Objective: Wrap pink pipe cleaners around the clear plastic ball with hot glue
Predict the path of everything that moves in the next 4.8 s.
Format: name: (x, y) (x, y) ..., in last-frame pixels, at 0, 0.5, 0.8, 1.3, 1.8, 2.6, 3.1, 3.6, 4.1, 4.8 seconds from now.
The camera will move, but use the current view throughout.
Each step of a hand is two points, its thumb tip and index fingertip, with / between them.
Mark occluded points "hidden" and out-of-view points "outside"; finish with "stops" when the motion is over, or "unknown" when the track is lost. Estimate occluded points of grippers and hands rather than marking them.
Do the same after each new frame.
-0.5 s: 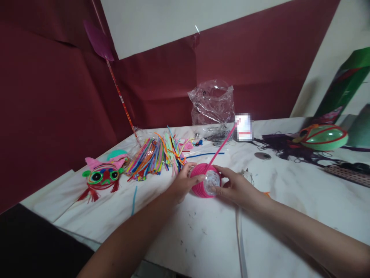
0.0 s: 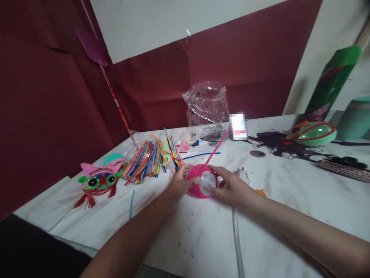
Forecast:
clear plastic ball wrapped in pink pipe cleaners: (202, 181) (202, 182) (203, 180) (194, 170) (196, 173) stops
white hot glue gun: (241, 175) (241, 175) (241, 175) (241, 183) (250, 171) (229, 184) (229, 185) (229, 184) (228, 187) (234, 183)
left hand: (204, 179)/(195, 167) (203, 179)/(196, 167) (202, 180)/(195, 167) (191, 167)/(186, 158) (195, 173)/(188, 160) (198, 176)/(190, 161) stops
right hand: (210, 187)/(204, 167) (210, 186)/(204, 168) (212, 181)/(207, 164) (256, 195)/(257, 193) (253, 183)/(251, 185) (232, 196)/(225, 196) (232, 196)/(225, 199) (233, 196)/(229, 201) (232, 198)/(226, 200) (234, 196)/(230, 199)

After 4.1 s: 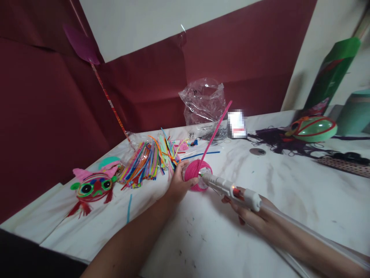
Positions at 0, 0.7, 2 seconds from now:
white hot glue gun: (229, 190) (236, 186) (232, 185)

